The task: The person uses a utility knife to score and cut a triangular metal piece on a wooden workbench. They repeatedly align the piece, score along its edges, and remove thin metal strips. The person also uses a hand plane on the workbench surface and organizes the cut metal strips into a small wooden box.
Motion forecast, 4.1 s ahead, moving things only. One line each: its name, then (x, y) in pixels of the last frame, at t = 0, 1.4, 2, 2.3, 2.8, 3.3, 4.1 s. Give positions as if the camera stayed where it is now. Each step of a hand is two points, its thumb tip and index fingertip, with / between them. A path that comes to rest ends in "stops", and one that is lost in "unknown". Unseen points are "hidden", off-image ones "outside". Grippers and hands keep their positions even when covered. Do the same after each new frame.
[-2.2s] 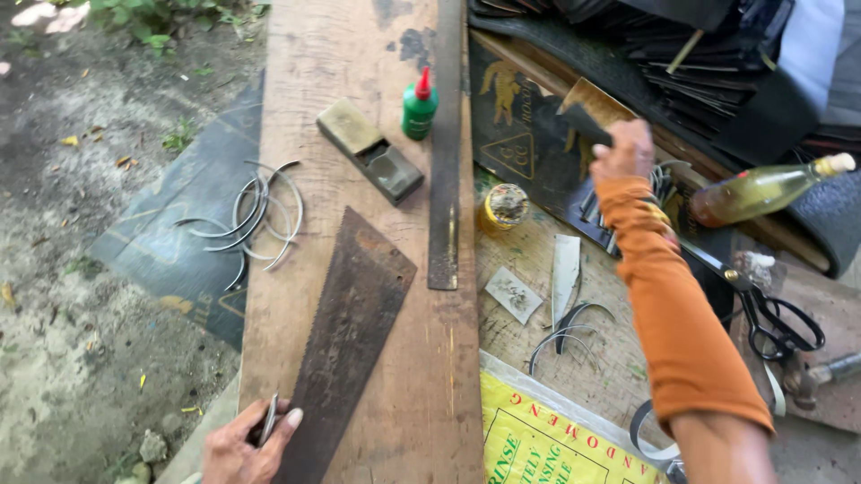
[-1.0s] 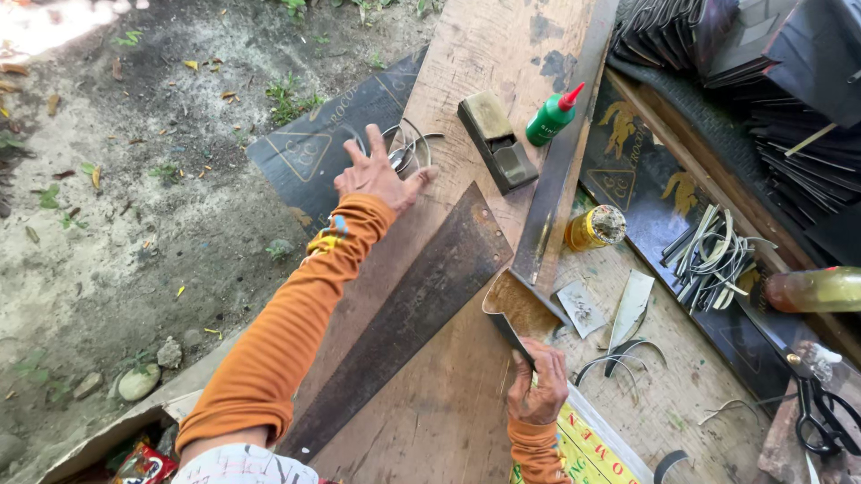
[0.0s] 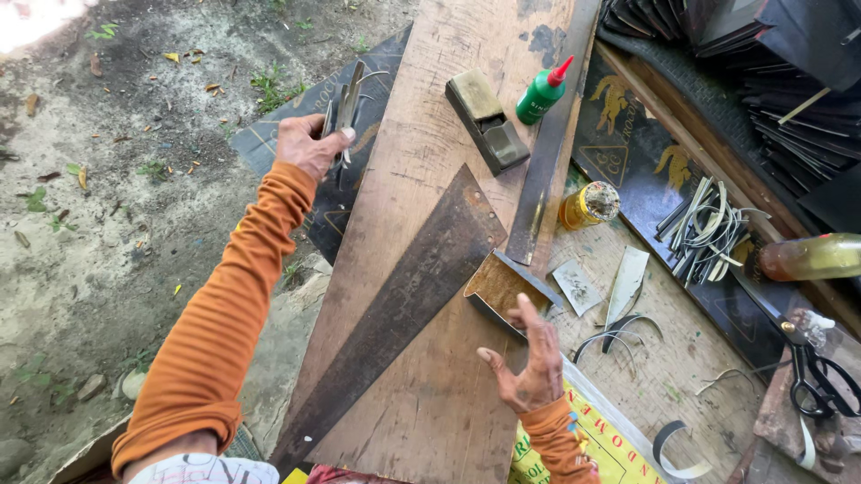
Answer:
silver utility knife: (338, 113) (467, 225) (447, 236) (381, 257) stops
bunch of thin curved strips: (351, 114) (501, 228) (542, 239) (807, 136) (685, 107) (641, 111) (620, 112)
left hand: (352, 133)/(345, 140) (490, 246)/(477, 235) (461, 250)/(455, 219) (399, 269)/(400, 266) (393, 263)/(394, 258) stops
right hand: (489, 345)/(523, 301) (489, 230)/(487, 217) (524, 224)/(508, 221) (749, 136)/(724, 142) (652, 131)/(662, 129) (611, 147)/(651, 125) (647, 146)/(654, 139)

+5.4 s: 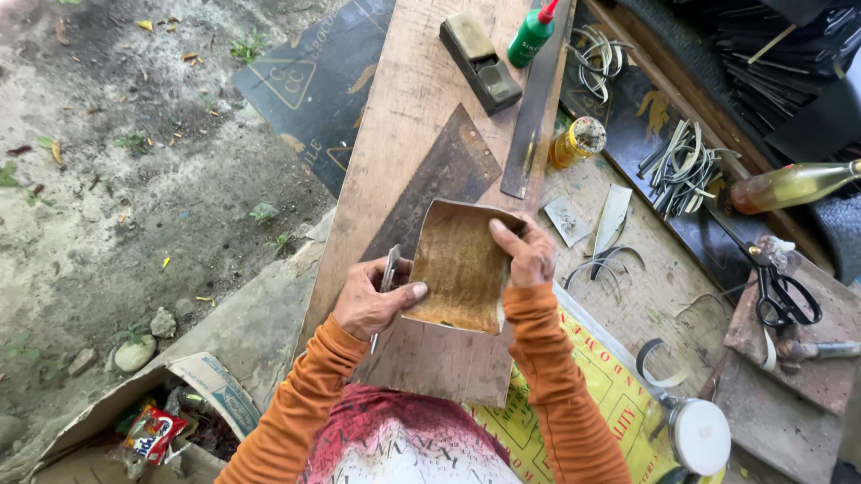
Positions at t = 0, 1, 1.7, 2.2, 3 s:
rusty tapered saw blade: (414, 212) (414, 212) (414, 212) (400, 226) (397, 222)
silver utility knife: (389, 274) (373, 278) (387, 282) (306, 307) (268, 318)
brown and black rectangular sheet: (461, 266) (432, 263) (441, 259) (465, 283) (501, 282)
left hand: (423, 285)/(418, 274) (397, 290)/(390, 288) (403, 298)/(394, 277) (344, 290)/(326, 277) (294, 331)/(289, 326)
right hand: (497, 225)/(494, 220) (447, 237)/(442, 226) (435, 214)/(437, 206) (450, 281)/(467, 245) (471, 304)/(514, 256)

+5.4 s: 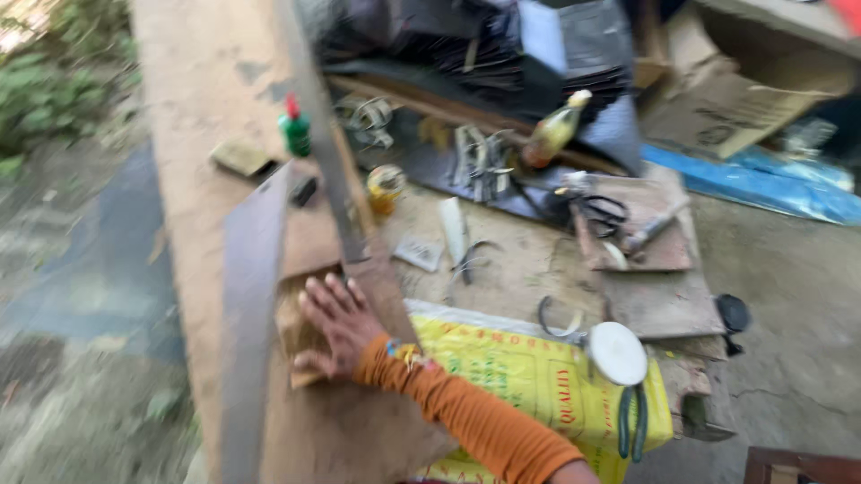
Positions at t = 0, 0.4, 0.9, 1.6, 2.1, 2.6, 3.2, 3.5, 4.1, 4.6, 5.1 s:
rusty tapered saw blade: hidden (319, 344) (278, 344) (269, 350) (269, 348) (268, 345) stops
brown and black rectangular sheet: (316, 327) (230, 304) (223, 322) stops
right hand: (306, 356)/(314, 296) (261, 328)/(262, 266) (300, 324)/(279, 278) (310, 332)/(295, 286) (306, 339)/(293, 280) (309, 340)/(278, 272) (307, 346)/(269, 276) stops

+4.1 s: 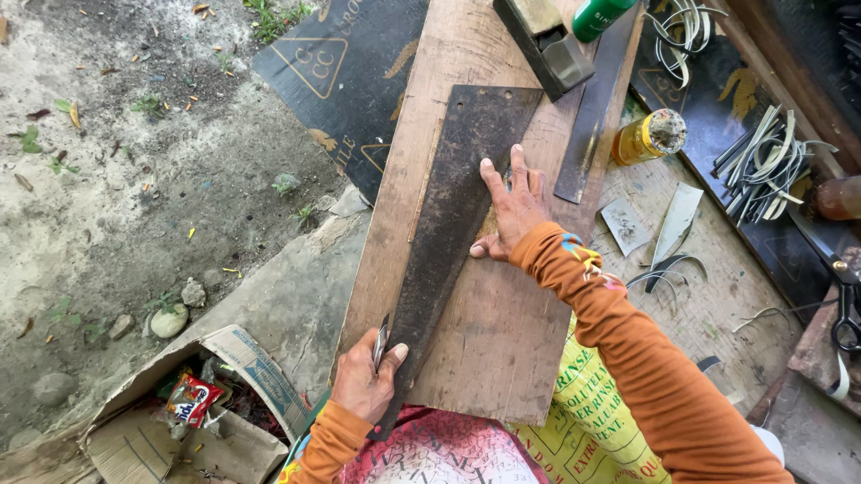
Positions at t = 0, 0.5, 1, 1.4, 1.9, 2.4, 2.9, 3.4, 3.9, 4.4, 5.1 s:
silver utility knife: (381, 343) (380, 345) (381, 347) (382, 349) (385, 346) (384, 347) (382, 347) (382, 346) (383, 348) (319, 311) (433, 142)
left hand: (400, 347)/(387, 352) (400, 349)/(388, 352) (400, 351)/(389, 350) (399, 352)/(384, 354) (399, 350)/(384, 352) (397, 351)/(382, 351) (396, 351)/(380, 353) (398, 350)/(381, 352) (399, 352)/(381, 356) (345, 309)/(335, 300) (433, 150)/(439, 146)
right hand: (478, 255)/(485, 163) (476, 255)/(482, 164) (476, 256)/(485, 163) (476, 259)/(484, 165) (474, 256)/(483, 163) (438, 239)/(484, 161) (473, 254)/(468, 166) (474, 252)/(468, 167) (440, 246)/(473, 158) (434, 245)/(451, 139) (438, 243)/(453, 134)

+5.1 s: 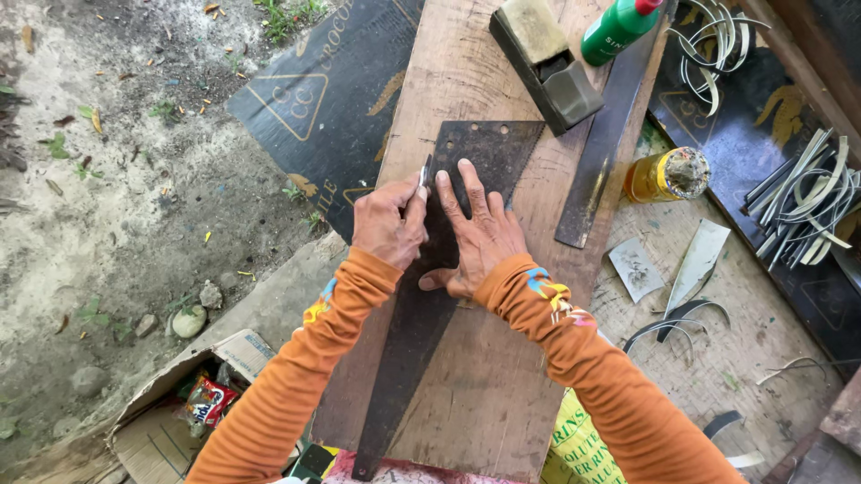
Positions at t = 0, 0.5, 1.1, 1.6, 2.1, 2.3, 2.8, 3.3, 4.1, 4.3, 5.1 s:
silver utility knife: (421, 180) (425, 172) (428, 176) (410, 209) (388, 248) (419, 178) (425, 171) (428, 174) (389, 286) (413, 198) (429, 166)
left hand: (420, 190)/(429, 184) (420, 179)/(424, 185) (421, 187)/(419, 191) (397, 293)/(397, 288) (381, 270)/(388, 251) (410, 192)/(419, 184) (418, 182)/(417, 184) (417, 205)/(418, 198) (381, 301)/(394, 274) (407, 208)/(418, 197) (423, 190)/(421, 185)

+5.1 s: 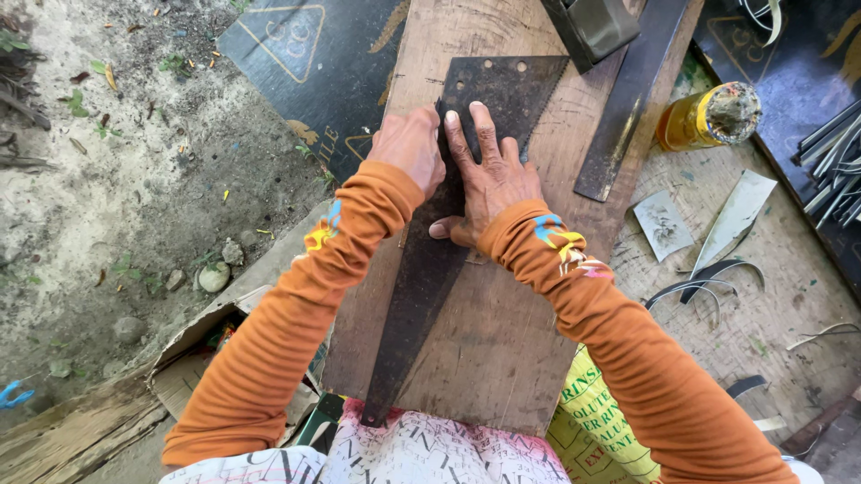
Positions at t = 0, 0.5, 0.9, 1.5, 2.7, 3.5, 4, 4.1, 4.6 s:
silver utility knife: (439, 110) (436, 113) (433, 115) (429, 118) hidden (416, 137) (397, 137) (396, 100) (432, 112)
thin brown offcut strip: hidden hidden hidden hidden hidden (405, 229) (412, 189) (412, 189) hidden
left hand: (432, 137)/(430, 132) (421, 179)/(421, 171) (391, 296)/(393, 267) (423, 126)/(432, 121) (427, 163)/(424, 154) (426, 158)/(409, 160) (418, 150)/(404, 151) (410, 125)/(406, 131) (431, 125)/(433, 124)

